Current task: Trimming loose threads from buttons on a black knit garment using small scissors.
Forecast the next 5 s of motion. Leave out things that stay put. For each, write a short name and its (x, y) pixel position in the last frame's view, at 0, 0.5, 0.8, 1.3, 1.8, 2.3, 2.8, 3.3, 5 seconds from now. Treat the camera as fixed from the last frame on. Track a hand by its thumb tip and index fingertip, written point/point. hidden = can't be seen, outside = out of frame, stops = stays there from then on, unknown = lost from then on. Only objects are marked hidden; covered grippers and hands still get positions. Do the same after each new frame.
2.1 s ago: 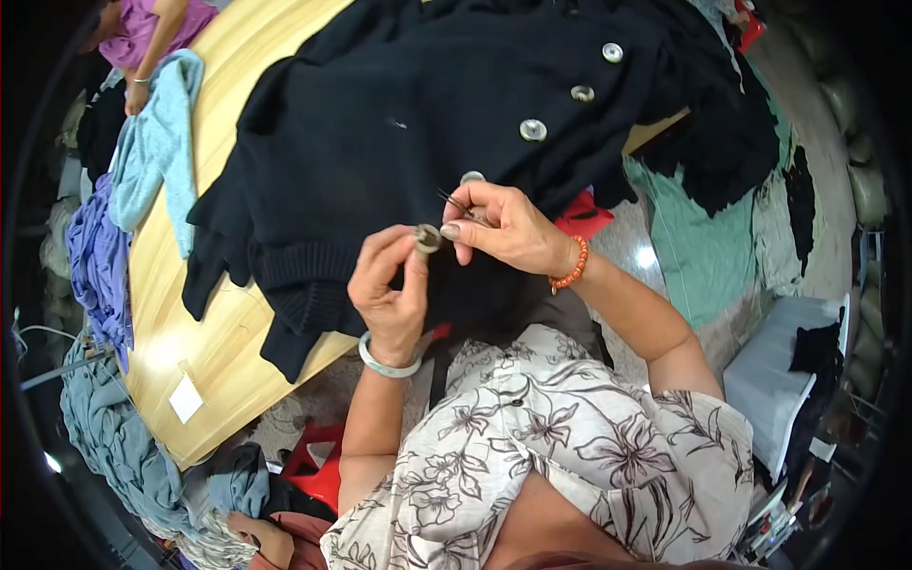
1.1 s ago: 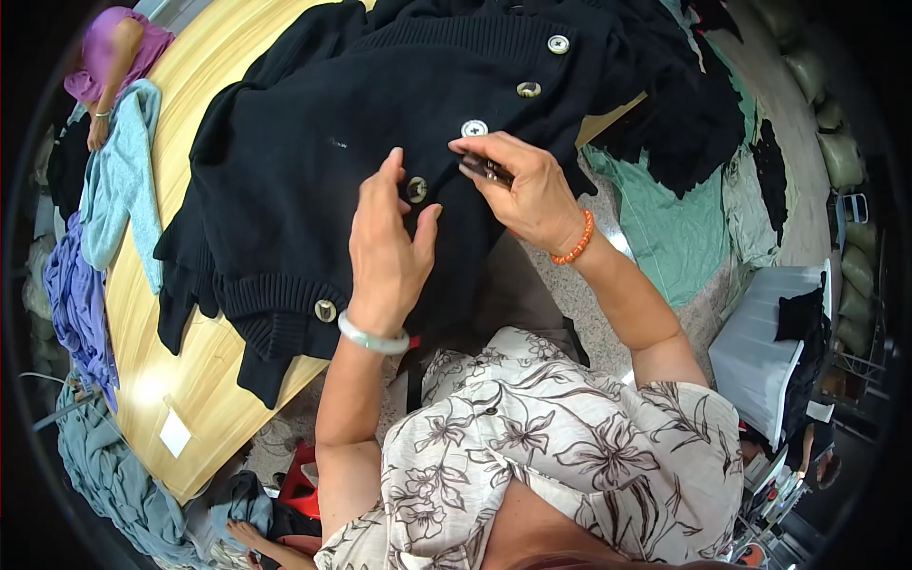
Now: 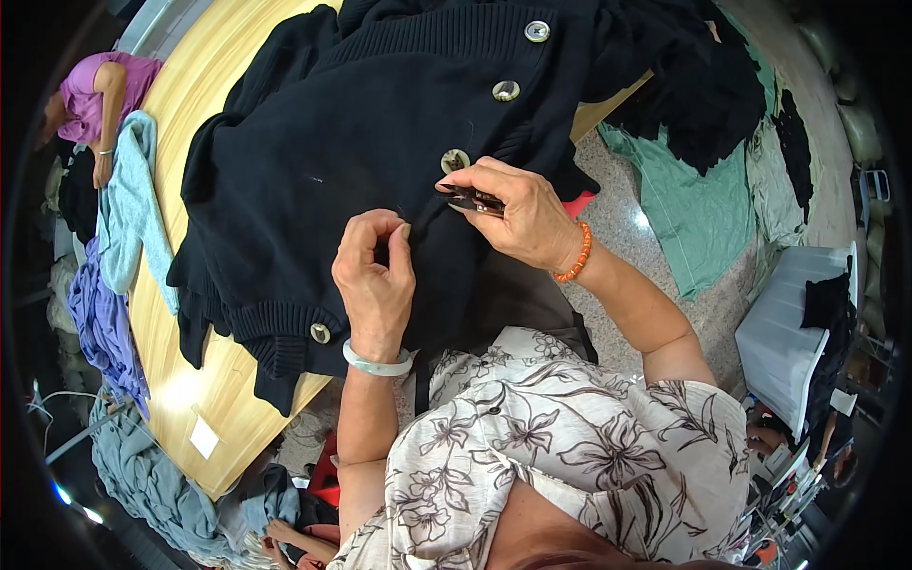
small black thread snips: (470, 199) (448, 223) (437, 234) (423, 237) (421, 241) (507, 188) (519, 132) (515, 138) (504, 185)
black knit buttoned cardigan: (382, 178) (377, 182) (377, 184) (378, 183) (376, 183) (379, 176) (386, 146) (382, 140) (386, 153)
left hand: (398, 229)/(395, 231) (396, 236)/(390, 234) (393, 233)/(389, 231) (395, 237)/(391, 234) (403, 241)/(398, 239) (426, 315)/(412, 326) (470, 156)/(434, 140) (448, 167)/(433, 161) (431, 179)/(430, 171)
right hand: (463, 205)/(451, 181) (445, 241)/(454, 214) (439, 250)/(456, 228) (433, 252)/(444, 228) (427, 253)/(440, 234) (482, 208)/(496, 183) (499, 135)/(493, 134) (498, 141)/(495, 144) (498, 203)/(505, 180)

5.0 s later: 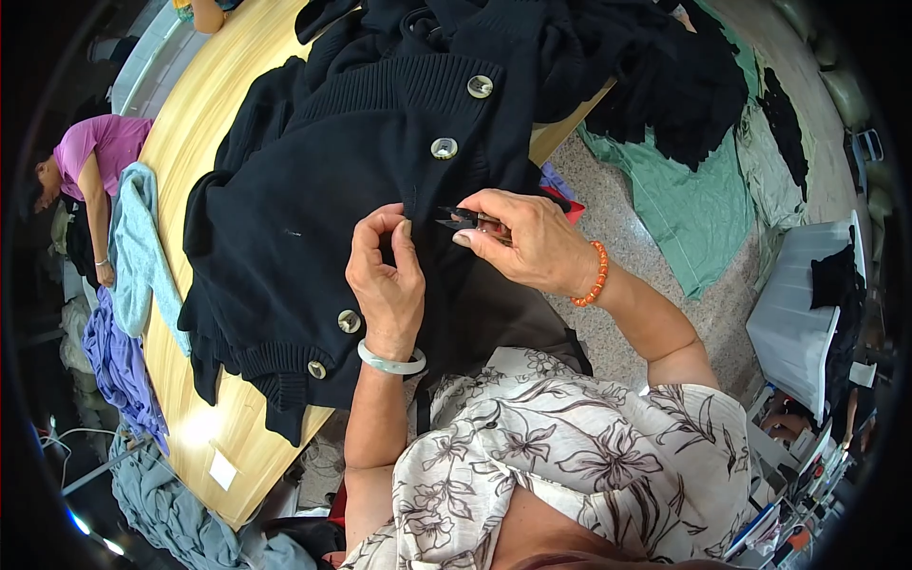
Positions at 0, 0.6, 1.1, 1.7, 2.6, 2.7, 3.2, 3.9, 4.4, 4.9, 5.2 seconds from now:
small black thread snips: (467, 219) (478, 221) (472, 221) (476, 221) (437, 229) (424, 237) (424, 241) (430, 240) (492, 150) (481, 202) (512, 213)
black knit buttoned cardigan: (359, 199) (360, 195) (362, 197) (362, 199) (357, 204) (356, 205) (358, 204) (361, 200) (357, 210) (360, 227) (361, 226)
left hand: (400, 221)/(399, 214) (413, 212)/(404, 204) (403, 218)/(402, 210) (412, 229)/(407, 212) (388, 234)/(391, 226) (386, 233)/(390, 227) (396, 237)/(398, 226) (407, 239)/(410, 235) (388, 312)/(363, 286) (271, 388)/(266, 353) (338, 324)/(324, 290)
right hand: (462, 238)/(469, 215) (474, 237)/(481, 218) (467, 238)/(474, 217) (470, 240)/(477, 217) (442, 247)/(454, 227) (432, 252)/(449, 232) (430, 249)/(451, 240) (427, 244)/(451, 243) (482, 152)/(460, 121) (497, 183)/(485, 184) (530, 204)/(499, 200)

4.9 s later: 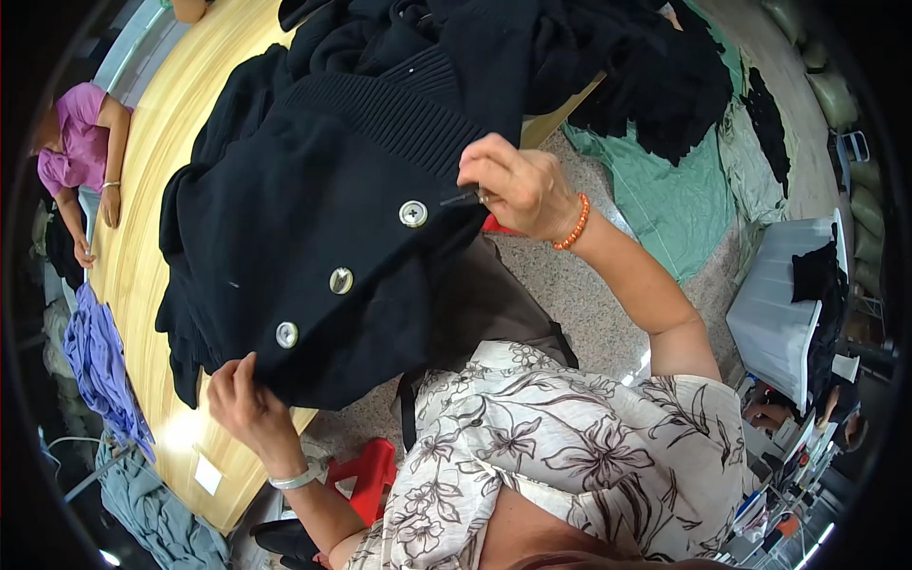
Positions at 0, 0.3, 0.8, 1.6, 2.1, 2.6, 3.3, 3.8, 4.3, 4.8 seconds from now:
small black thread snips: (467, 195) (498, 206) (518, 193) (463, 228) (473, 225) (495, 224) (425, 245) (419, 245) (413, 247) (501, 209)
black knit buttoned cardigan: (342, 221) (343, 220) (354, 184) (341, 205) (336, 210) (340, 202) (332, 212) (332, 216) (336, 210) (343, 215)
left hand: (253, 391)/(247, 355) (321, 323)/(306, 288) (432, 221)/(411, 197) (399, 242)/(398, 238) (386, 249)/(386, 246) (409, 243)/(401, 224) (388, 254)/(383, 252) (388, 253)/(386, 255) (404, 253)/(399, 253) (511, 355)/(487, 355)
right hand: (483, 175)/(472, 177) (517, 197)/(485, 193) (522, 195)/(494, 177) (460, 254)/(457, 219) (470, 246)/(468, 220) (490, 241)/(488, 218) (430, 265)/(428, 237) (437, 258)/(440, 239) (431, 264)/(440, 244) (473, 231)/(504, 219)

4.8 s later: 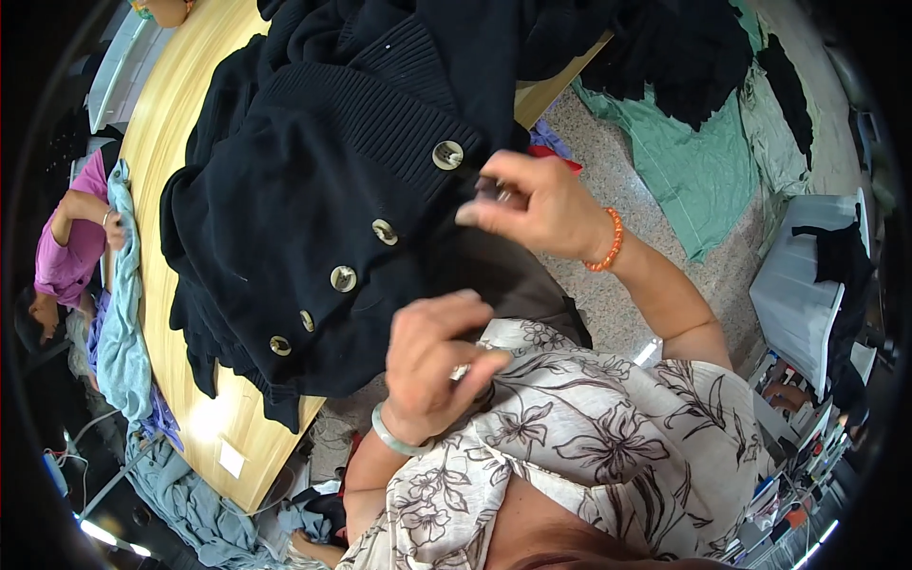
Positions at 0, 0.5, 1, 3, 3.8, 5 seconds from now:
small black thread snips: (494, 191) (488, 121) (473, 119) (498, 141) (507, 134) (452, 230)
black knit buttoned cardigan: (325, 211) (334, 192) (330, 190) (329, 197) (325, 203) (299, 263)
left hand: (505, 351)/(478, 353) (457, 183)/(431, 141) (458, 197)/(430, 171) (467, 191)/(460, 160) (436, 197)/(435, 197) (288, 359)/(256, 352)
right hand: (463, 218)/(500, 202) (462, 139)/(473, 129) (456, 149)/(447, 125) (481, 156)/(473, 147) (480, 149)/(479, 140) (444, 233)/(418, 220)

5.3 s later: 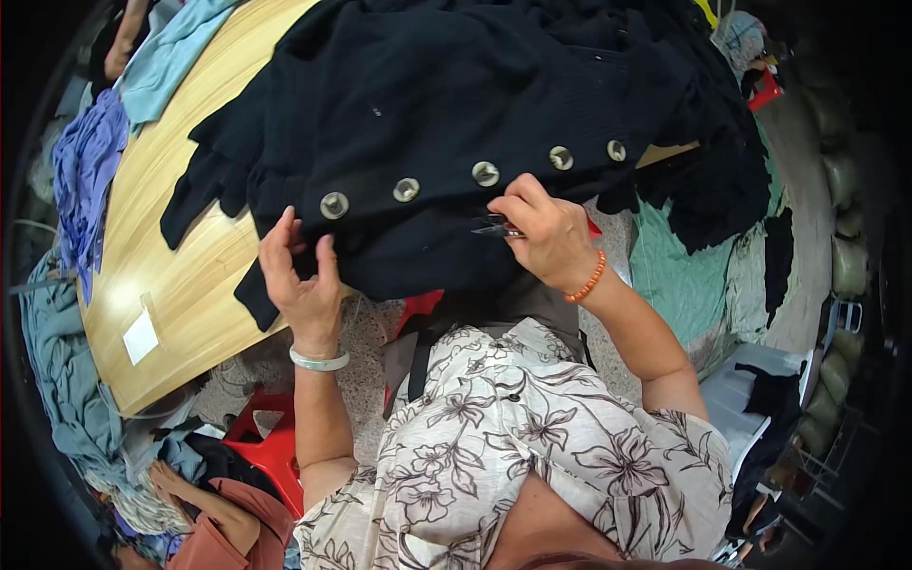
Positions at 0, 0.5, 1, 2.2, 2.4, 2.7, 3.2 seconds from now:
small black thread snips: (500, 227) (517, 239) (577, 187) (630, 171) (622, 171) (664, 110) (685, 71)
left hand: (322, 236)/(291, 208) (313, 241)/(304, 220) (330, 246)/(314, 217) (268, 262)/(270, 229) (266, 263)/(268, 225) (219, 212)/(218, 173) (255, 216)/(251, 173)
right hand: (506, 223)/(499, 210) (514, 232)/(502, 212) (586, 175)/(572, 156) (643, 169)/(632, 147) (634, 166)/(619, 131) (663, 111)/(648, 81) (671, 65)/(682, 65)

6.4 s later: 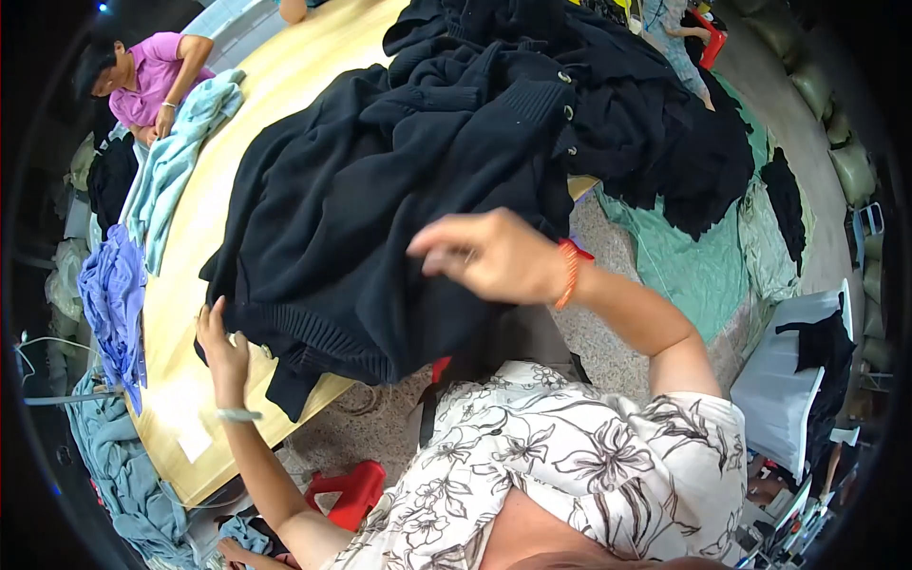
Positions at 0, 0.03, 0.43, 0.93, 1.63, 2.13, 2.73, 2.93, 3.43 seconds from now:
small black thread snips: (450, 258) (466, 226) (570, 117) (594, 154) hidden hidden (334, 81) (327, 113) (464, 86)
black knit buttoned cardigan: (378, 235) (378, 235) (378, 235) (426, 250) (371, 293) (394, 249) (392, 249) (376, 243) (374, 229)
left hand: (232, 328)/(222, 294) (242, 332)/(232, 295) (395, 324)/(364, 272) (402, 411)/(406, 351) (396, 473)/(381, 452) (300, 341)/(286, 324) (241, 316)/(219, 312) (248, 324)/(230, 316) (293, 359)/(273, 326)
right hand: (440, 260)/(424, 246) (451, 230)/(442, 215) (539, 130)/(548, 94) (562, 152)/(559, 135) (605, 254)/(575, 242) (515, 75)/(524, 78) (321, 102)/(321, 79) (330, 132)/(324, 117) (470, 88)/(459, 82)

